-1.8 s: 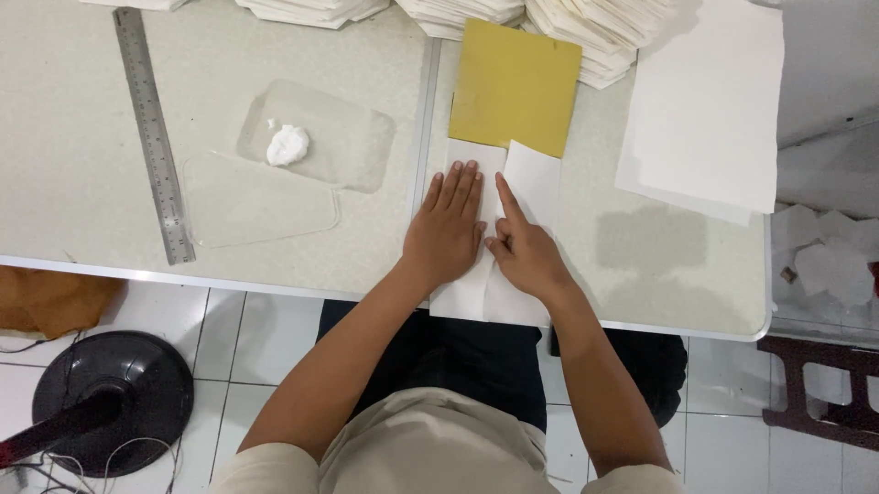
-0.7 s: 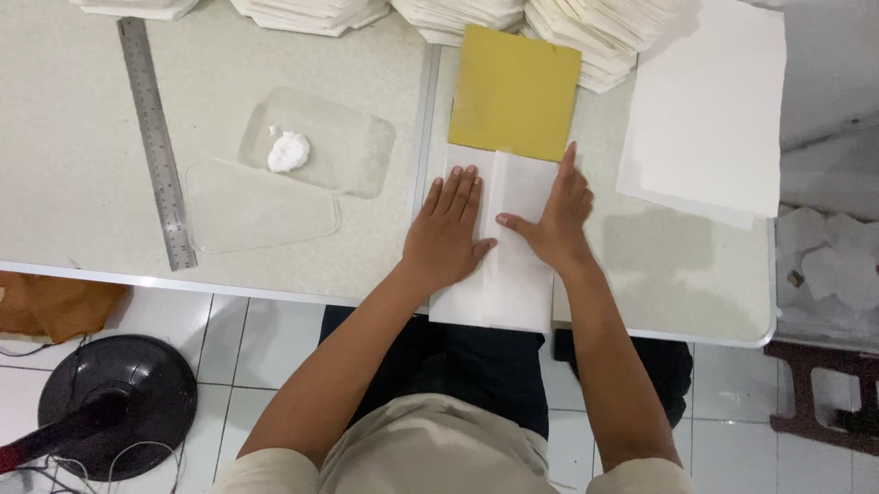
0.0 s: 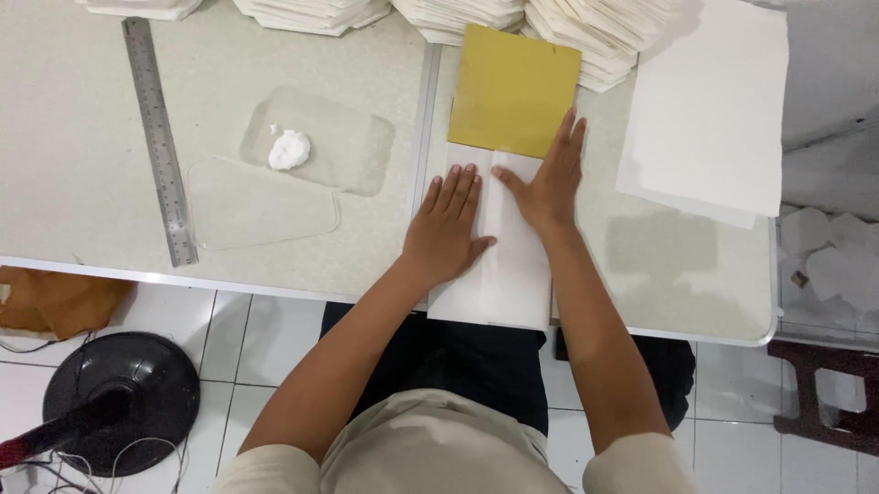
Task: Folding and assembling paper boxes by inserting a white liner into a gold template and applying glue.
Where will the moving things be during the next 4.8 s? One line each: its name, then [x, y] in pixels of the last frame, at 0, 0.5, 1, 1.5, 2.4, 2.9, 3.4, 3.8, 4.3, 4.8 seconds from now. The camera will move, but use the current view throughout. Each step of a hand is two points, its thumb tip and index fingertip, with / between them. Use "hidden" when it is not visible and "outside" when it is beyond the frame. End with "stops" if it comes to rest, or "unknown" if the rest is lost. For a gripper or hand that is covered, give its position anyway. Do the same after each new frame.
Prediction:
white paper liner: [496, 236] [498, 235] [498, 235] [498, 236] [494, 285] [492, 286] [498, 291] stops
square gold card: [512, 91] [512, 91] [512, 91] [512, 91] [504, 198] [503, 199] [501, 203] stops
left hand: [494, 236]/[479, 181] [497, 231]/[480, 180] [510, 269]/[479, 179] [508, 285]/[493, 187] [509, 249]/[479, 185] [482, 280]/[441, 189] [489, 324]/[481, 248] [484, 314]/[479, 249] [468, 292]/[478, 255] [468, 273]/[470, 244]
right hand: [492, 169]/[573, 108] [473, 282]/[539, 198] [474, 322]/[526, 220] [504, 244]/[574, 173] [575, 174]/[600, 135] [510, 210]/[534, 158] [508, 219]/[532, 171] [508, 221]/[533, 171] [517, 235]/[544, 184] [522, 263]/[560, 195]

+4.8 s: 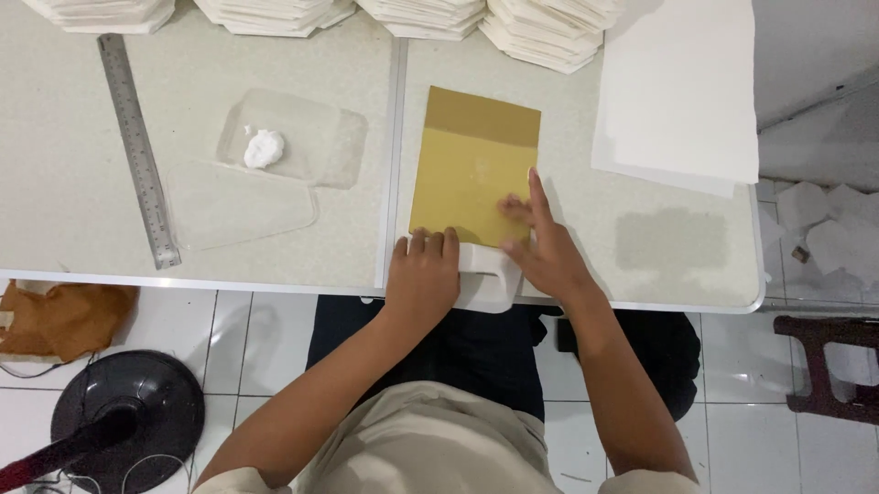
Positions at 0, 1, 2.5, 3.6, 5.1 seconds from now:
white paper liner: [481, 274] [472, 277] [462, 259] [459, 250] [466, 251]
square gold card: [475, 189] [474, 183] [478, 176] [480, 156] [484, 151]
left hand: [449, 261]/[448, 232] [463, 238]/[462, 234] [464, 209]/[460, 217] [470, 175]/[478, 184] [468, 176]/[457, 185]
right hand: [497, 243]/[530, 174] [483, 233]/[515, 180] [482, 238]/[514, 174] [483, 189]/[515, 156] [496, 181]/[514, 164]

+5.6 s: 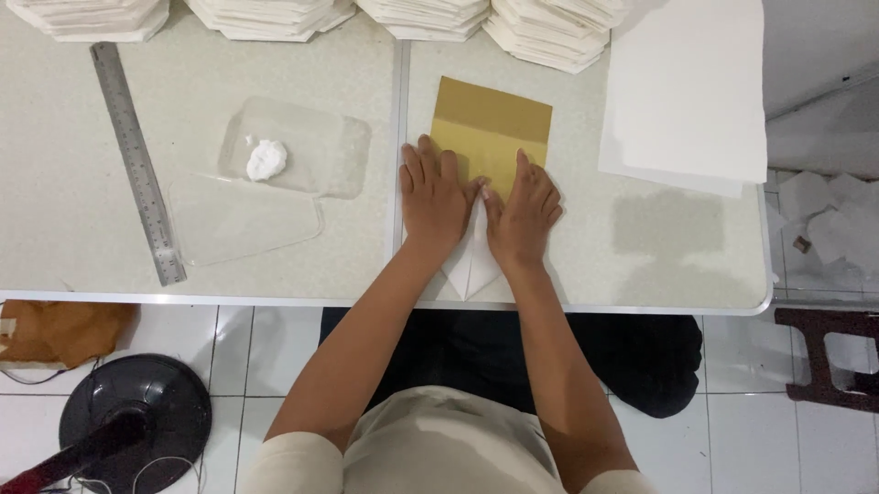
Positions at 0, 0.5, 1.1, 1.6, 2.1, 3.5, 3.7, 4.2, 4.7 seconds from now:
white paper liner: [472, 254] [475, 244] [480, 247] [474, 249] [470, 243] [491, 227] [487, 224] [470, 230] [472, 231]
square gold card: [489, 158] [492, 163] [493, 167] [488, 154] [483, 160] [469, 158] [464, 157] [460, 152] [463, 150]
left hand: [481, 179]/[447, 162] [486, 177]/[449, 156] [482, 176]/[447, 153] [476, 175]/[451, 159] [453, 254]/[431, 207] [471, 242]/[474, 195] [472, 242]/[473, 198] [471, 239]/[461, 188] [470, 236]/[460, 188]
right hand: [491, 188]/[523, 153] [502, 206]/[555, 164] [462, 294]/[528, 217] [482, 184]/[531, 144] [486, 179]/[534, 141] [285, 205]/[276, 146] [247, 215]/[259, 160] [463, 208]/[481, 166] [459, 213]/[476, 174]

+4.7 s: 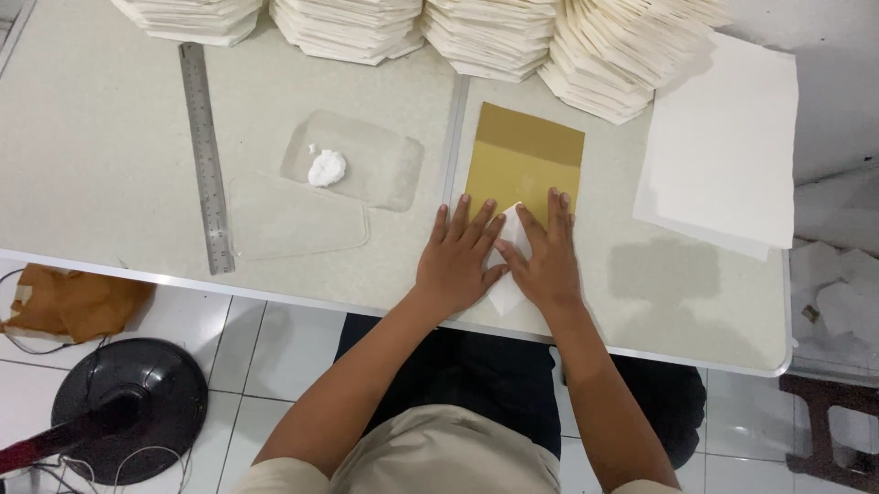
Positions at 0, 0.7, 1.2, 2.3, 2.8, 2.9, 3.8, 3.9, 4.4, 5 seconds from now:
white paper liner: [508, 261] [511, 258] [512, 258] [509, 262] [510, 262] [509, 262] [510, 277] stops
square gold card: [522, 185] [543, 199] stops
left hand: [508, 265]/[502, 219] [509, 268]/[502, 219] [507, 266]/[502, 220] [493, 227]/[489, 221] [484, 227]/[481, 222] [484, 227]/[482, 223] [489, 248]/[491, 244] [489, 248]/[491, 244] [505, 251]/[496, 232] [505, 253]/[498, 226]
right hand: [498, 241]/[518, 207] [513, 280]/[518, 246] [516, 273]/[521, 240] [535, 237]/[561, 190] [538, 239]/[556, 192] [538, 239]/[554, 194] [513, 252]/[535, 204] [508, 256]/[533, 204] [510, 267]/[528, 208] [508, 311]/[512, 268]

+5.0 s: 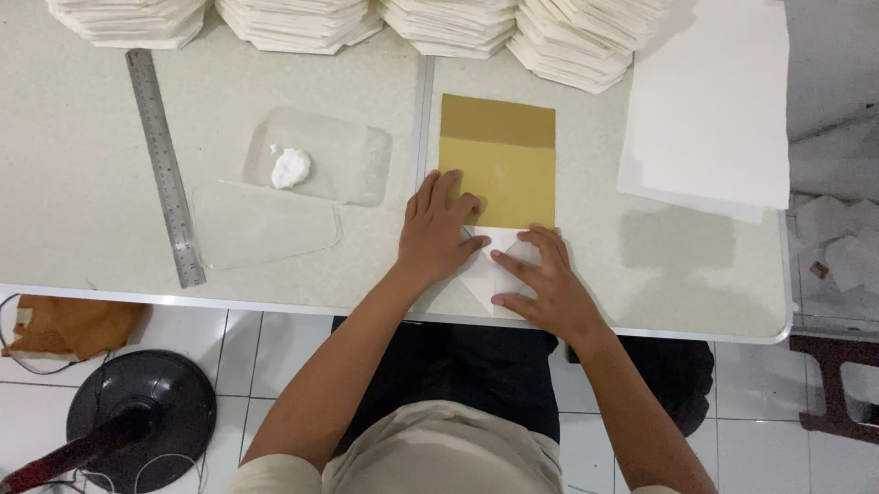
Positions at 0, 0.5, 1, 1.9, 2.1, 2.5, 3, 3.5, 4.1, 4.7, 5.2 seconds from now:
white paper liner: [490, 268] [490, 266] [496, 264] [501, 258] [505, 257] [508, 259] [494, 243] [496, 242] [498, 245] stops
square gold card: [497, 189] [497, 189] [497, 189] [515, 189] [512, 186] [512, 186] [512, 186] [512, 186] [512, 186] [507, 186] [506, 181]
left hand: [484, 240]/[475, 213] [486, 241]/[477, 213] [489, 246]/[479, 219] [496, 221]/[485, 201] [492, 267]/[497, 209] [488, 268]/[492, 262] [477, 260]/[473, 251] [483, 245]/[476, 244] [484, 242]/[473, 231] [497, 240]/[480, 206] [493, 238]/[482, 205]
right hand: [491, 300]/[491, 256] [492, 299]/[492, 256] [519, 262]/[540, 201] [522, 278]/[526, 261] [533, 270]/[536, 250] [521, 282]/[553, 254] [506, 269]/[521, 225] [504, 247]/[528, 197] [505, 244]/[538, 175] [484, 261]/[531, 166] [508, 272]/[570, 191]

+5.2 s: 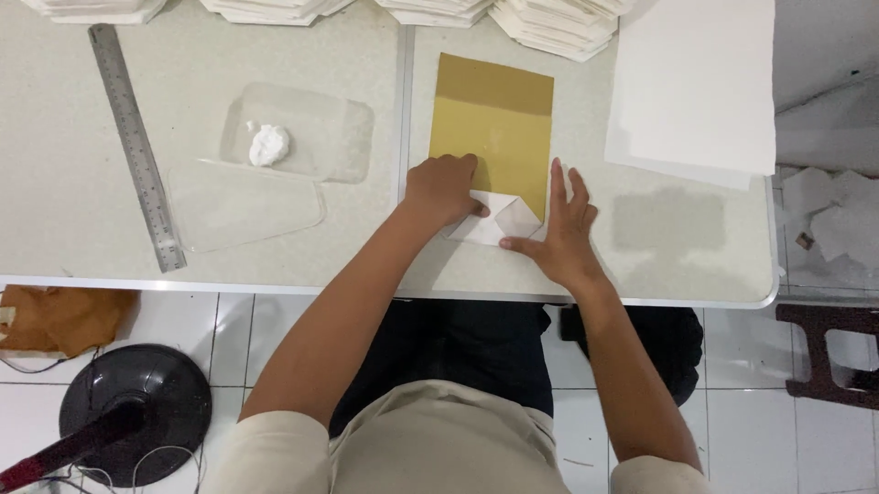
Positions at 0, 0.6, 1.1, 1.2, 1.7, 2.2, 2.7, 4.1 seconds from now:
white paper liner: [492, 220] [488, 216] [489, 226] [486, 234] [480, 258] [478, 250] [492, 255] [442, 197]
square gold card: [492, 152] [493, 152] [491, 156] [491, 160] [495, 179] [491, 179] [494, 185] [550, 175]
long notched gold template: [494, 85] [494, 85] [494, 85] [494, 85] [503, 100] [498, 98] [503, 104] [657, 119]
left hand: [482, 213]/[469, 180] [482, 215]/[464, 189] [468, 222]/[464, 201] [464, 229]/[462, 212] [480, 250]/[465, 226] [471, 247]/[472, 204] [464, 251]/[474, 213] [415, 210]/[408, 230]
right hand: [497, 246]/[557, 161] [451, 237]/[522, 153] [486, 233]/[523, 171] [494, 239]/[522, 180] [489, 278]/[495, 227] [508, 205]/[525, 158] [511, 127]/[541, 68] [697, 125]/[739, 120]

